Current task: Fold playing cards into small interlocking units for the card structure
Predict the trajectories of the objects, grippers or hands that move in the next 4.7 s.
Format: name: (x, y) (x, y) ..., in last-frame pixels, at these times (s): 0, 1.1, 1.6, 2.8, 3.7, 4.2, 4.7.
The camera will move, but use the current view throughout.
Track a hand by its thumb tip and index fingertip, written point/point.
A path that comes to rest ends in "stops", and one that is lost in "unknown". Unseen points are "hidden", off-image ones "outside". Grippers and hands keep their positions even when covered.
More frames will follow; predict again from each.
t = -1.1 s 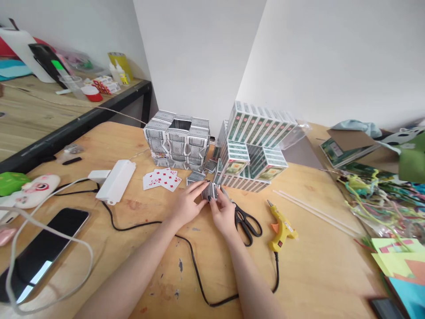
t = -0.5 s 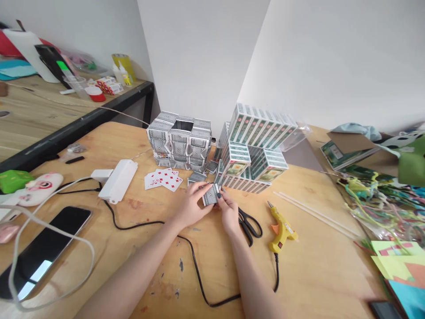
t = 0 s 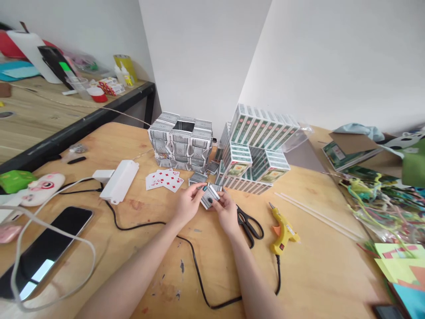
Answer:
red diamond playing card: (175, 183) (175, 183) (175, 183) hidden (180, 180) (180, 179) (211, 197)
left hand: (203, 190)/(206, 186) (205, 190)/(203, 199) (207, 192)/(205, 205) (184, 183)/(185, 180) (187, 187)/(179, 177) (188, 183)/(175, 169) (212, 206)/(213, 183)

